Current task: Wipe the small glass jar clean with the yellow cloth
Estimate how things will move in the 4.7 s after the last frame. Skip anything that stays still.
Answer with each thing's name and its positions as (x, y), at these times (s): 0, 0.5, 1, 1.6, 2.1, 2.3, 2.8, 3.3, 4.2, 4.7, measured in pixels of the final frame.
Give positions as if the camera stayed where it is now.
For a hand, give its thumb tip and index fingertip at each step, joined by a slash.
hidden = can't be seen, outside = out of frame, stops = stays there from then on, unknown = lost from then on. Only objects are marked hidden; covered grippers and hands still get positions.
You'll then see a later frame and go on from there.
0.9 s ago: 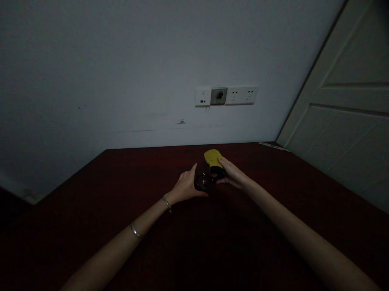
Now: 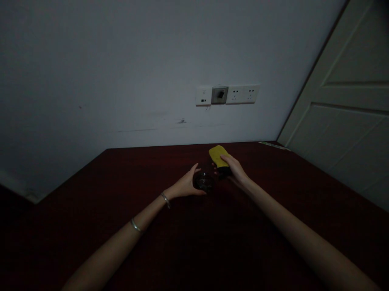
yellow cloth with black trim: (220, 159) (210, 168) (196, 176) (201, 179) (204, 179) (205, 175) (206, 167) (204, 168) (206, 172) (209, 170)
left hand: (206, 196)/(200, 163) (207, 194)/(200, 166) (206, 193)/(200, 169) (207, 194)/(199, 167) (207, 194)/(198, 168) (207, 194)/(200, 171) (207, 194)/(201, 167) (194, 168)/(193, 157) (202, 173)/(199, 155) (203, 189)/(198, 162)
right hand: (220, 156)/(216, 155) (213, 172)/(208, 163) (197, 183)/(196, 180) (205, 188)/(205, 187) (210, 180)/(207, 182) (213, 172)/(203, 175) (215, 175)/(199, 162) (217, 177)/(202, 170) (207, 180)/(200, 155) (210, 173)/(205, 166)

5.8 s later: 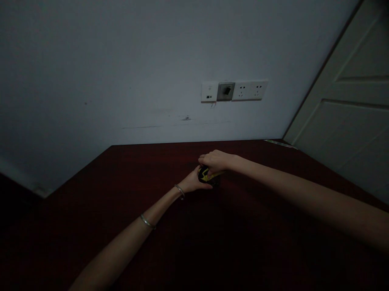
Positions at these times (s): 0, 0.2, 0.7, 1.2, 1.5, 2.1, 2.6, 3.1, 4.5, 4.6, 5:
yellow cloth with black trim: (208, 174) (209, 174) (209, 173) (215, 176) (217, 176) (209, 172) (207, 172) (210, 177) (235, 161) (235, 162) (230, 156)
left hand: (213, 188)/(209, 166) (213, 188)/(208, 165) (213, 189)/(208, 167) (214, 189)/(206, 165) (213, 190)/(208, 166) (214, 190)/(209, 167) (213, 190)/(205, 165) (213, 189)/(207, 165) (216, 193)/(204, 166) (216, 193)/(204, 166) (204, 157)/(205, 157)
right hand: (208, 175)/(202, 166) (208, 174)/(196, 158) (211, 179)/(202, 149) (210, 182)/(212, 162) (209, 179)/(205, 149) (224, 183)/(208, 188) (220, 184)/(209, 184) (215, 177)/(208, 181) (238, 159)/(236, 154) (239, 161)/(235, 156) (234, 167)/(229, 153)

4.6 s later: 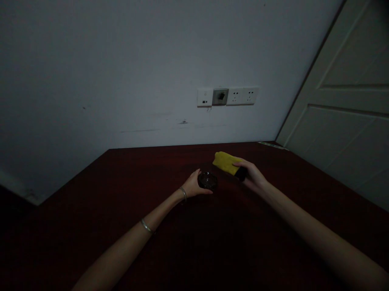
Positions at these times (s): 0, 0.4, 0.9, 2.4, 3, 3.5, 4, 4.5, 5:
yellow cloth with black trim: (229, 164) (224, 158) (202, 164) (187, 162) (209, 173) (210, 176) (213, 176) (212, 179) (211, 180)
small glass jar: (207, 181) (208, 183) (208, 183) (212, 181) (215, 182) stops
left hand: (212, 194)/(201, 168) (201, 159)/(202, 159) (200, 159)/(201, 156) (187, 151)/(193, 158) (203, 174)/(212, 171) (203, 180)/(213, 180) (205, 181)/(211, 186) (206, 183)/(208, 184) (207, 180)/(213, 183)
right hand: (233, 163)/(229, 158) (228, 169)/(223, 156) (215, 177)/(216, 157) (211, 194)/(212, 167) (212, 194)/(213, 166) (212, 194)/(215, 165) (212, 193)/(215, 166) (212, 192)/(213, 167) (212, 193)/(213, 170)

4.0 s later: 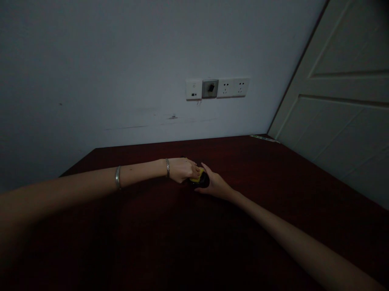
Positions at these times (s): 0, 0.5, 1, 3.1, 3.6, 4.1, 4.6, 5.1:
yellow cloth with black trim: (198, 174) (196, 177) (195, 177) (190, 181) (191, 180) (187, 151) (207, 147) (212, 160)
left hand: (189, 179)/(194, 184) (190, 181)/(193, 182) (190, 178)/(198, 181) (186, 180)/(194, 183) (186, 178)/(193, 187) (181, 153)/(194, 152) (202, 152)/(203, 142) (185, 189)/(188, 162)
right hand: (197, 191)/(201, 162) (197, 190)/(199, 164) (197, 191)/(199, 167) (196, 193)/(197, 169) (196, 193)/(197, 170) (196, 198)/(196, 165) (204, 158)/(205, 145) (217, 168)/(207, 154)

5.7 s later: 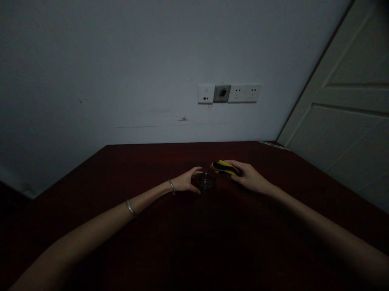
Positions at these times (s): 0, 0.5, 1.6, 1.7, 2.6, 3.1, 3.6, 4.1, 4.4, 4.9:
yellow cloth with black trim: (226, 167) (225, 167) (213, 169) (208, 172) (208, 168) (207, 167) (215, 159) (209, 172) stops
left hand: (200, 195)/(205, 168) (214, 196)/(203, 169) (211, 197)/(205, 168) (210, 198)/(206, 168) (210, 197)/(203, 170) stops
right hand: (231, 176)/(220, 162) (231, 176)/(221, 160) (221, 172)/(211, 169) (217, 176)/(208, 176) (213, 180)/(208, 189) (214, 181)/(213, 184) (214, 180)/(213, 184) (215, 171)/(209, 178) (218, 183)/(211, 187) (218, 182)/(214, 187)

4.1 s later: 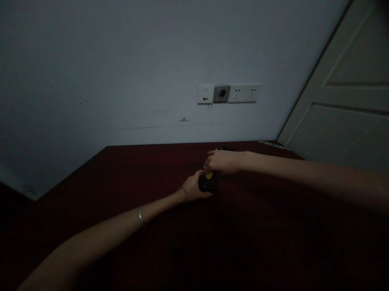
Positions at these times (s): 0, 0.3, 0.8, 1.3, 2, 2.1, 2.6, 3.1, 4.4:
yellow cloth with black trim: (210, 172) (210, 171) (211, 170) (208, 170) (231, 170) (229, 169) (221, 157) (208, 161) (208, 186)
small glass jar: (207, 183) (207, 183) (208, 183) (207, 183) (209, 183) (209, 183) (211, 185) (211, 185) (218, 184)
left hand: (212, 196)/(205, 172) (212, 196)/(205, 172) (212, 195)/(205, 172) (211, 196)/(205, 172) (212, 200)/(204, 166) (212, 201)/(203, 166) (209, 150)/(218, 155) (207, 155)/(209, 153) (200, 187)/(213, 184)
right hand: (216, 172)/(211, 178) (220, 183)/(212, 188) (219, 183)/(216, 188) (217, 181)/(217, 183) (244, 170)/(223, 161) (242, 170)/(224, 156) (226, 164)/(226, 145) (211, 177)/(208, 163) (213, 191)/(214, 170)

